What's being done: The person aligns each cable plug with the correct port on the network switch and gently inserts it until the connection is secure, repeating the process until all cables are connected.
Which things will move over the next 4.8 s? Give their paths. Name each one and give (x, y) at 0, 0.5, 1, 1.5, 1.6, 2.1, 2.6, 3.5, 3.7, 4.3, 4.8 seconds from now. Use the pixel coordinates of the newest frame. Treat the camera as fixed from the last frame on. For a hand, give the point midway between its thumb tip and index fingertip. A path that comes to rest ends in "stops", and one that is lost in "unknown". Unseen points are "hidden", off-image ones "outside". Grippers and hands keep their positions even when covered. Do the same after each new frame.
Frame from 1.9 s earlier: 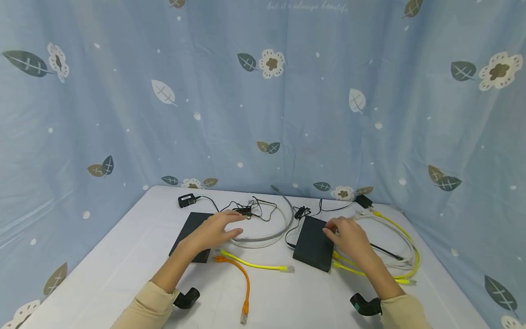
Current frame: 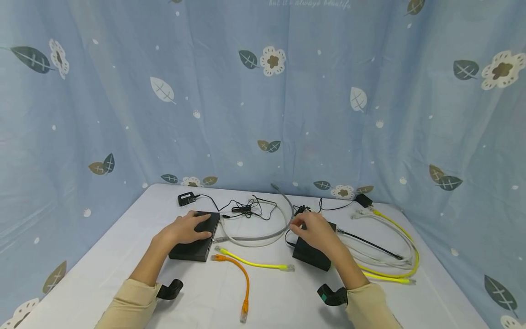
right hand: (289, 230) (274, 236) (252, 247) (236, 256) (235, 258) (232, 268) (232, 267) (229, 259) (230, 258) (229, 254) (226, 255)

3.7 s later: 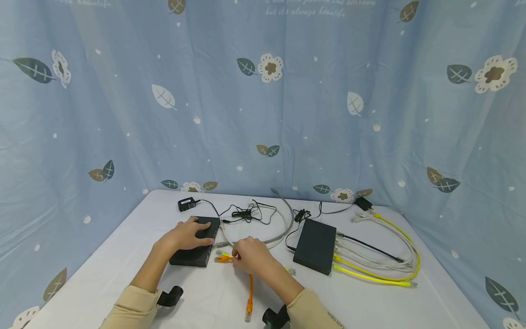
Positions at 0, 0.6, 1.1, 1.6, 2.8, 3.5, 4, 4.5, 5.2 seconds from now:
orange ethernet cable: (251, 279) (253, 277) (245, 277) (242, 278) stops
left hand: (208, 236) (208, 236) (208, 235) (208, 235) (204, 243) (204, 246) (203, 248) stops
right hand: (231, 262) (229, 258) (226, 259) (223, 260) stops

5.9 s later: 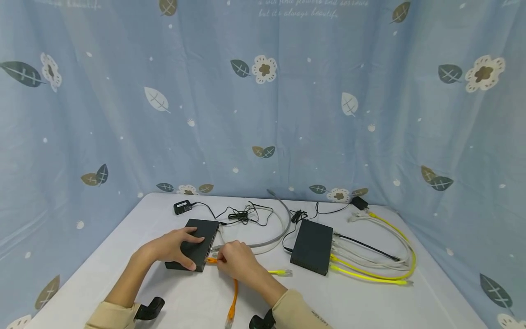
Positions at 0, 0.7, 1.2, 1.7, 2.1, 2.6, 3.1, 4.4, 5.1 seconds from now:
short yellow ethernet cable: (274, 271) (274, 271) (274, 271) (274, 271) (274, 271) (249, 271) (247, 270) (249, 261) (248, 257)
right hand: (216, 264) (215, 264) (214, 263) (215, 264) (219, 260) (225, 263) (228, 266) (227, 259) (229, 253)

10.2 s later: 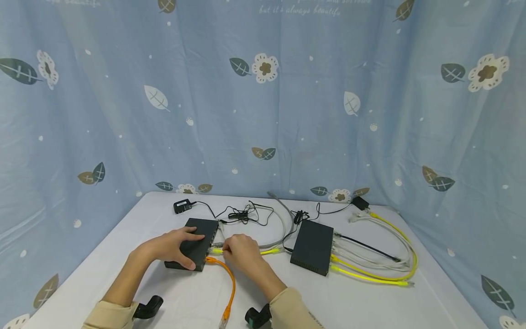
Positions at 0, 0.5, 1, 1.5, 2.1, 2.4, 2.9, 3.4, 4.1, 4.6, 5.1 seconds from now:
right hand: (221, 254) (221, 253) (220, 254) (219, 253) (219, 253) (218, 253) (219, 253) (218, 253) (227, 245) (229, 248) (234, 245)

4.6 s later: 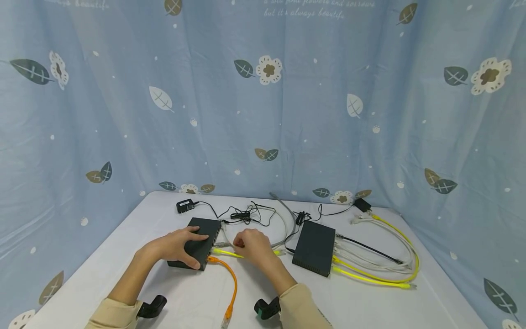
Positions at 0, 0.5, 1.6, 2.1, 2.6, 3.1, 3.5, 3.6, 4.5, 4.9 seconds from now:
right hand: (232, 249) (236, 246) (232, 243) (231, 241) (230, 237) (231, 241) stops

